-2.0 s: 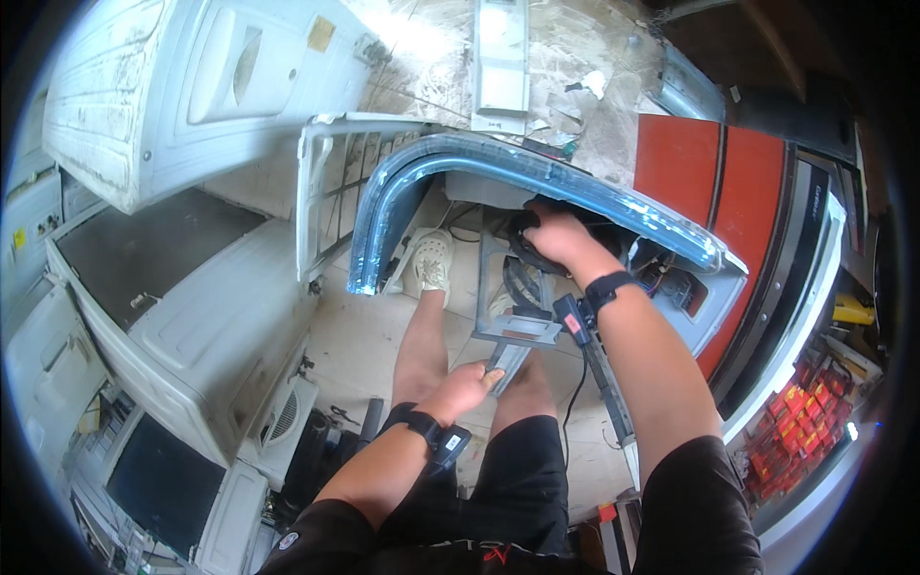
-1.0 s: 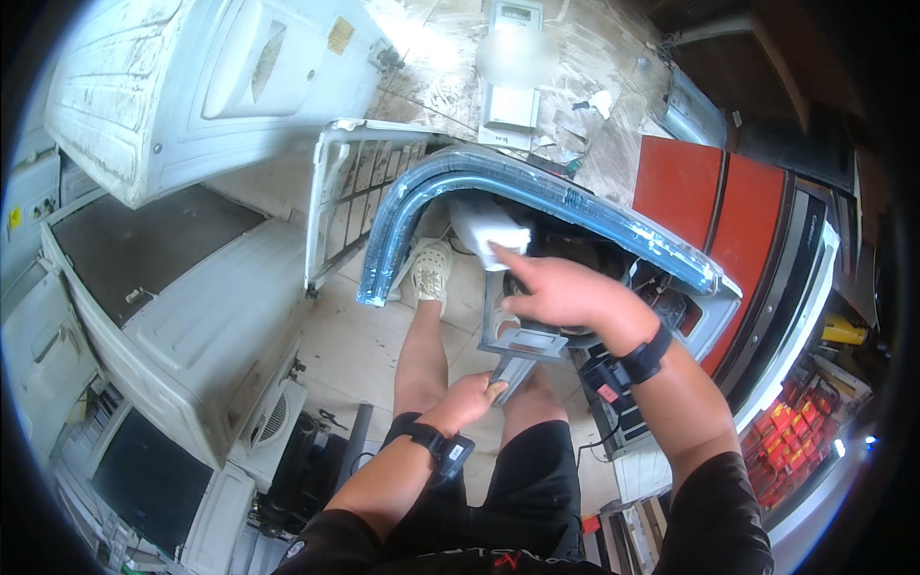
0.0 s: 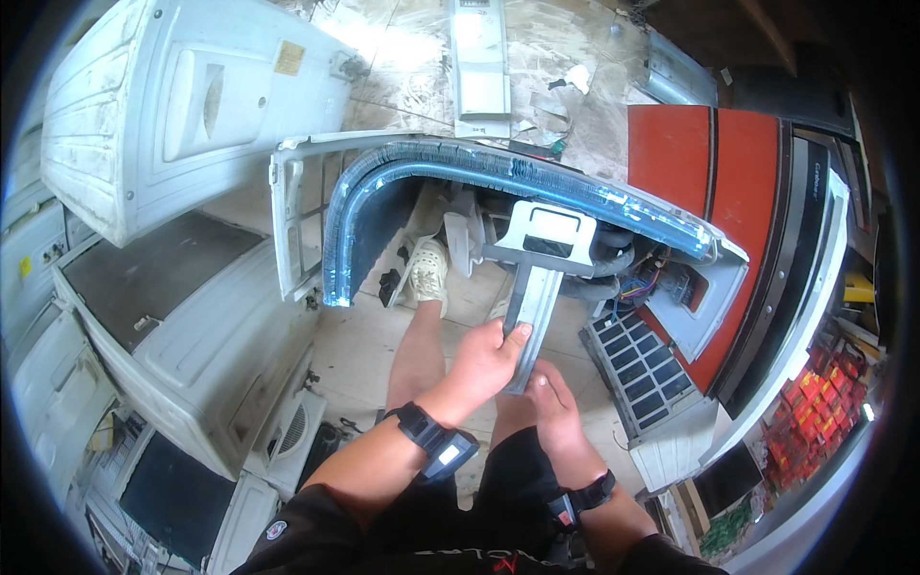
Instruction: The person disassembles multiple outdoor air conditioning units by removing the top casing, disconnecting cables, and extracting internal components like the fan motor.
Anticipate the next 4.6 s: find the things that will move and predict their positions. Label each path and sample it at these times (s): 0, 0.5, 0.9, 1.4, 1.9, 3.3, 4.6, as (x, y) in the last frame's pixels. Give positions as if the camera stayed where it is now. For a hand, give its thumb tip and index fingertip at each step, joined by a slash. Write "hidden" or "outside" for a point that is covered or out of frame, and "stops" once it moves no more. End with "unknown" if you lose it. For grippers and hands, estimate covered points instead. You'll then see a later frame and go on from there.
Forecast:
gray metal fan motor bracket: (540, 266) (533, 275) (521, 308) (510, 314) (513, 296) (524, 285) (518, 256)
left hand: (524, 327)/(519, 339) (514, 324)/(505, 324) (504, 345)/(491, 342) (503, 332)/(482, 328) (505, 313)/(487, 301) (502, 316)/(484, 302) (542, 205)/(550, 174)
right hand: (536, 376)/(527, 364) (517, 345)/(511, 343) (502, 361)/(499, 359) (498, 345)/(498, 338) (504, 324)/(505, 321) (515, 334)/(512, 322) (506, 326)/(507, 328)

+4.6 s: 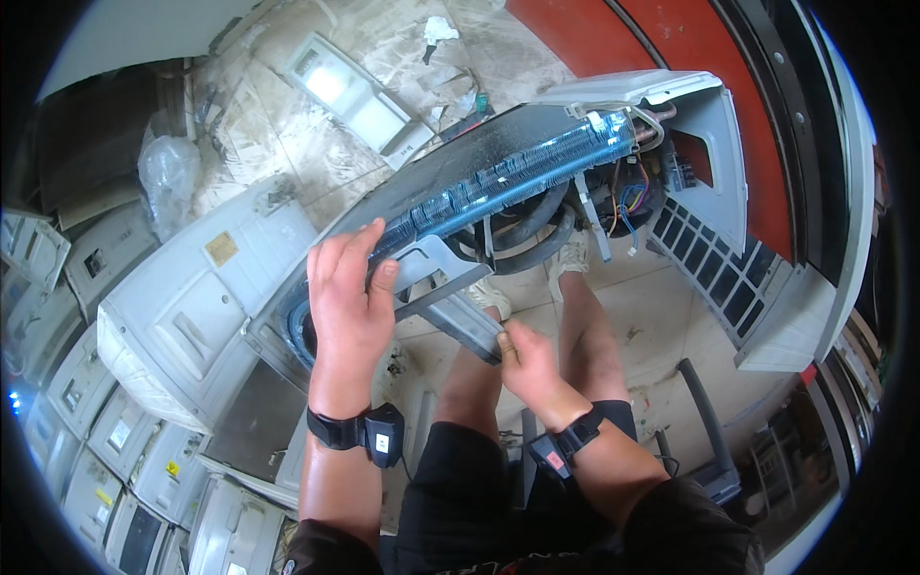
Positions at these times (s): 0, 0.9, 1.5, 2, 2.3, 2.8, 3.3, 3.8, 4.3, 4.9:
gray metal fan motor bracket: (438, 292) (480, 345) (479, 347) (483, 353) (473, 352) (446, 311) (448, 313) (439, 314) (430, 277) (420, 282)
coiled black insulated hose: (520, 230) (520, 230) (511, 245) (551, 280) (588, 305) (624, 365) (641, 320) (628, 259) stops
left hand: (391, 260)/(378, 226) (481, 357)/(445, 317) (484, 354)/(446, 317) (482, 357)/(452, 315) (473, 350)/(433, 307) (432, 296)/(366, 250) (436, 304)/(382, 252) (439, 303)/(363, 239) (431, 287)/(365, 230) (410, 229)/(389, 216)
right hand: (500, 337)/(503, 338) (588, 297)/(592, 282) (543, 248)/(529, 232) (569, 334)/(570, 307) (600, 383)/(612, 353) (650, 430)/(665, 402) (664, 370)/(672, 347) (566, 322)/(561, 299) (483, 280)/(485, 284) (481, 304)/(463, 326)

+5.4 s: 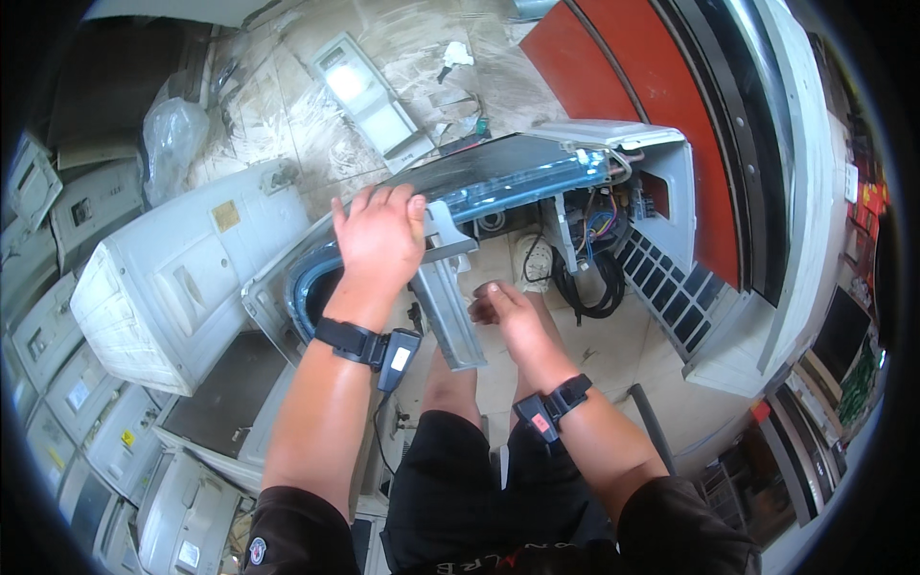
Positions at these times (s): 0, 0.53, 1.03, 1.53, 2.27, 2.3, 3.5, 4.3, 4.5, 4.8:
coiled black insulated hose: (589, 282) (589, 282) (589, 282) (595, 278) (606, 327) (603, 326) (570, 205) (538, 246) (522, 251) (522, 244)
long off-white plastic piece with black foam: hidden hidden hidden (434, 263) hidden hidden (414, 258) (389, 298) (371, 270) (368, 266)
left hand: (416, 199)/(405, 190) (408, 196)/(395, 184) (361, 319)/(355, 290) (385, 312)/(393, 310) (422, 350)/(422, 347) (420, 352)/(420, 350) (428, 315)/(418, 311) (364, 301)/(386, 288) (353, 282)/(373, 267) (391, 310)/(394, 303)
right hand: (492, 287)/(476, 292) (455, 349)/(456, 342) (566, 295)/(555, 296) (566, 266)/(569, 265) (606, 358)/(607, 355) (605, 365)/(607, 360) (496, 242)/(507, 224) (501, 307)/(495, 288) (563, 306)/(578, 274) (553, 274)/(568, 243)

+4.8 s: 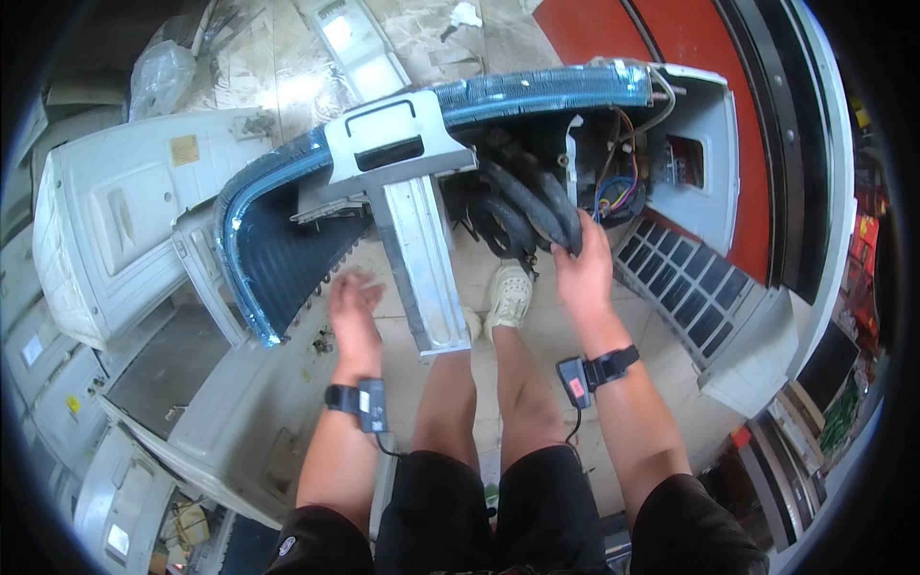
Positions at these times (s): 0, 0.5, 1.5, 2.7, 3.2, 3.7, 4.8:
coiled black insulated hose: (525, 204) (520, 239) (539, 189) (512, 195) (512, 195) (512, 195) hidden
dirty white top casing panel: (831, 194) (831, 194) (831, 194) (831, 194) (831, 194) (848, 181) (358, 281)
left hand: (353, 279)/(359, 272) (463, 343)/(455, 327) (557, 267)/(536, 216) (364, 419)/(355, 401) (318, 420)/(319, 409) (404, 510)/(385, 484) (255, 407)/(270, 395)
right hand: (558, 250)/(580, 211) (558, 289)/(569, 276) (576, 248)/(588, 227) (571, 313)/(582, 293) (774, 347)/(764, 343) (805, 338)/(796, 309) unknown

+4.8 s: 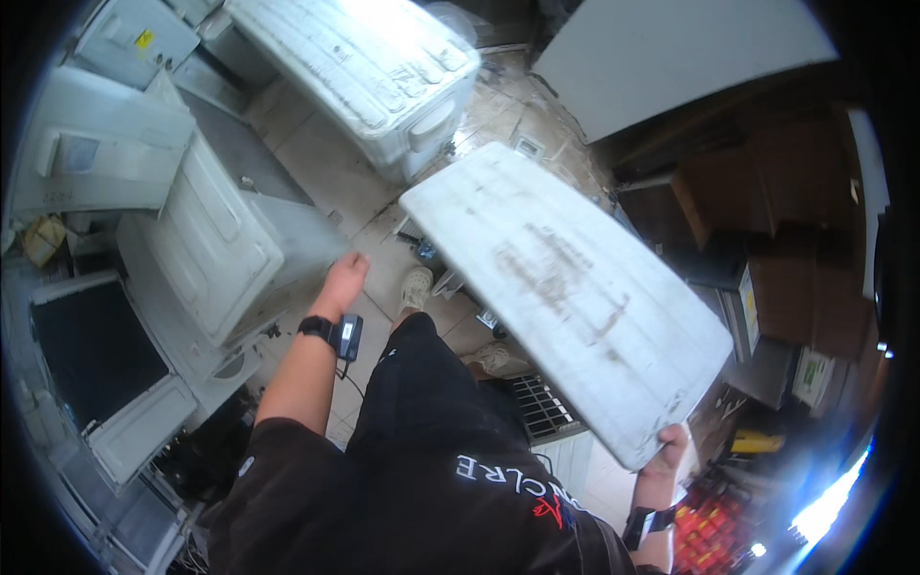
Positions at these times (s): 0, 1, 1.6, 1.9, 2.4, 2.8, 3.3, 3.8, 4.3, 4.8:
dirty white top casing panel: (568, 287) (524, 289) (540, 299) (538, 299) (525, 289) (515, 284) (505, 260) (482, 269) (494, 277) (489, 276)
left hand: (370, 259)/(367, 261) (409, 217)/(401, 221) (409, 209)/(392, 210) (415, 213)/(392, 213) (418, 191)/(405, 206) (424, 209)/(419, 220) (449, 218)/(435, 226) (446, 244)/(430, 236) (449, 246)/(436, 241) (447, 246)/(436, 244)
right hand: (662, 438)/(661, 387) (597, 379)/(591, 377) (582, 370)/(588, 371) (578, 372)/(577, 374) (619, 335)/(617, 341) (621, 342)/(619, 348) (563, 251)/(575, 237) (485, 191)/(488, 195) stops

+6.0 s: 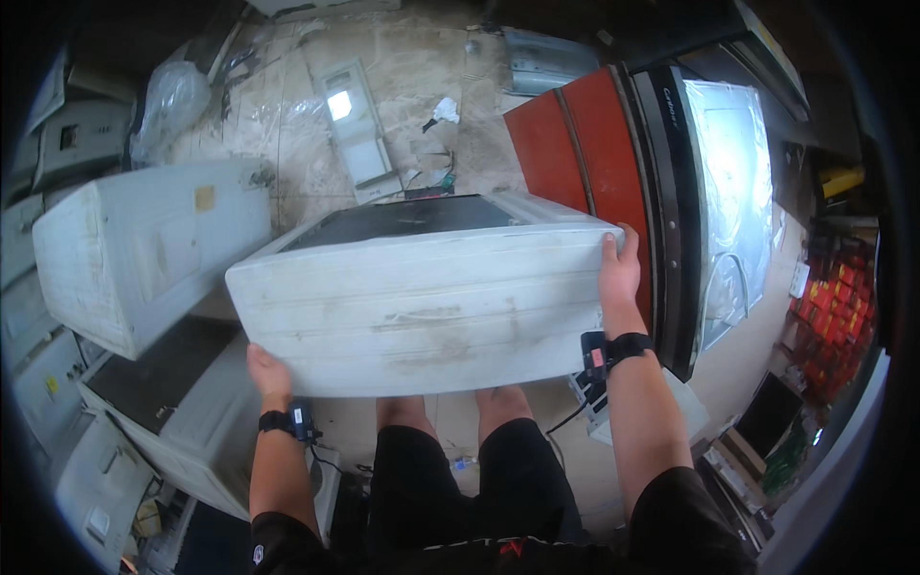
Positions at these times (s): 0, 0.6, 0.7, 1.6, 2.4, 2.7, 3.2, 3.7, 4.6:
dirty white top casing panel: (431, 316) (432, 309) (435, 309) (425, 315) (418, 313) (420, 312) (418, 312) (413, 314) (420, 317)
left hand: (255, 344)/(261, 342) (233, 341)/(247, 335) (227, 324)/(242, 318) (235, 315)/(247, 316) (240, 293)/(253, 299) (239, 295)/(258, 289) (242, 294)/(266, 290) (241, 296)/(262, 289) (250, 306)/(273, 305)
right hand: (611, 236)/(623, 227) (611, 221)/(601, 230) (611, 222)/(604, 231) (618, 231)/(617, 240) (631, 220)/(623, 229) (631, 259)/(602, 257) (615, 255)/(591, 252) (618, 271)/(590, 264) (632, 273)/(612, 268)

